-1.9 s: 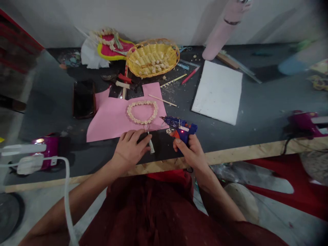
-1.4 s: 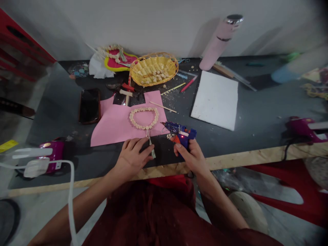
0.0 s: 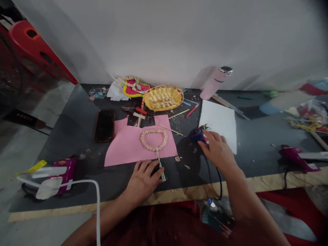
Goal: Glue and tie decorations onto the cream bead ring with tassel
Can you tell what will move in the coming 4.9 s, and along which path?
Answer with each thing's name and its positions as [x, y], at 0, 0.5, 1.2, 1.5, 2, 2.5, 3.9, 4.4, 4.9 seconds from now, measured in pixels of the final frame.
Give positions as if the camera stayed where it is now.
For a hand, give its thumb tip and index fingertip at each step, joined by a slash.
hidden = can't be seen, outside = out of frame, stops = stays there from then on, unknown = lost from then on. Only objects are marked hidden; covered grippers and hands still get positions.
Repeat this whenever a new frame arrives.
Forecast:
right hand: [200, 141]/[202, 132] [179, 150]/[179, 145] [169, 148]/[164, 144] [162, 150]/[157, 147] [161, 150]/[158, 147] [144, 99]/[141, 97] [139, 97]/[139, 98] [147, 110]/[146, 110] [174, 163]/[168, 160]

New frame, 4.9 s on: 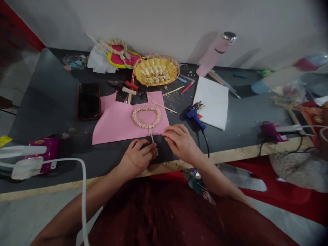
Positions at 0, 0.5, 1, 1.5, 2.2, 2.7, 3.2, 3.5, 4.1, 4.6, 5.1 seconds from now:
left hand: [153, 155]/[157, 150] [153, 157]/[156, 153] [148, 139]/[147, 137] [151, 136]/[150, 134] stops
right hand: [167, 138]/[160, 136] [163, 153]/[152, 145] [162, 154]/[152, 148] [161, 153]/[154, 147] [160, 154]/[155, 147] [160, 154]/[154, 147] [160, 154]/[154, 148] [160, 154]/[154, 148] [161, 154]/[154, 148] [170, 153]/[162, 149] [198, 126]/[203, 119]

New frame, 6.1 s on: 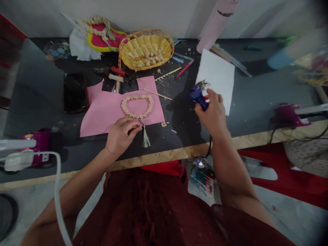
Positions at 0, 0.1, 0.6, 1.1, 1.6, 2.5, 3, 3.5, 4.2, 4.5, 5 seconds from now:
blue hot glue gun: [198, 96] [206, 93] [183, 119] [170, 121] [166, 127] [167, 128] [188, 119] [203, 104] [229, 89] [208, 95] [207, 100]
white foam board: [215, 81] [216, 77] [216, 86] [216, 86] [216, 86] [216, 86] [216, 86] [216, 86] [214, 84] [198, 87] [200, 87]
right hand: [198, 106]/[206, 90] [200, 104]/[213, 89] [179, 126]/[173, 126] [171, 127]/[162, 130] [171, 131]/[159, 139] [170, 133]/[161, 141] [190, 123]/[176, 128] [199, 108]/[202, 120] [232, 94]/[227, 107] [211, 99]/[210, 113] [160, 134]/[167, 135]

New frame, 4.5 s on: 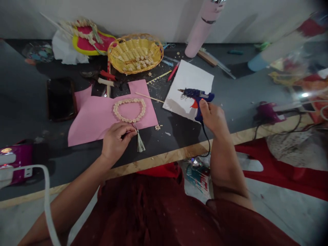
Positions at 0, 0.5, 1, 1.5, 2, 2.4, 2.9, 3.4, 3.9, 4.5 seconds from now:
left hand: [136, 131]/[136, 131] [136, 130]/[135, 131] [136, 130]/[136, 130] [137, 130]/[135, 130] [136, 129]/[136, 130] [136, 129]/[136, 130] [137, 129]/[135, 129] [135, 130]/[135, 128] [133, 129]/[134, 128] [130, 134]/[135, 132]
right hand: [201, 102]/[201, 115] [155, 139]/[161, 138] [140, 146]/[145, 147] stops

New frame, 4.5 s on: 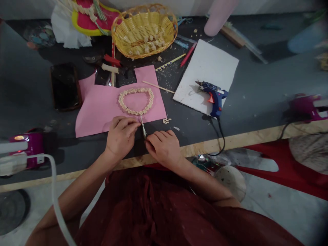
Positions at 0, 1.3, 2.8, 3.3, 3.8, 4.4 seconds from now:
pale green tassel: [145, 133] [142, 134] [142, 132] [144, 139] stops
left hand: [135, 127]/[141, 125] [140, 140]/[145, 132] stops
right hand: [147, 141]/[149, 141] [150, 136]/[147, 132] [148, 127]/[144, 124] [146, 118]/[140, 119] [141, 118]/[141, 122] [141, 120]/[142, 121]

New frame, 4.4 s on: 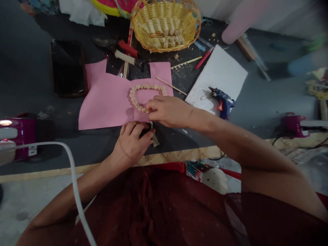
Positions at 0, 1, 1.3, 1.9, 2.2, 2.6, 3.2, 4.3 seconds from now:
left hand: [150, 139]/[154, 131] [152, 139]/[154, 127] [151, 139]/[154, 127] [151, 138]/[154, 127] [150, 138]/[155, 129] [151, 144]/[156, 139] [159, 161]/[159, 162] [164, 145]/[168, 140]
right hand: [152, 118]/[152, 120] [156, 118]/[152, 120] [159, 120]/[153, 120] [165, 133]/[161, 125] [169, 148]/[175, 147] [168, 160]/[168, 160] [194, 126]/[188, 120] [178, 137]/[174, 137]

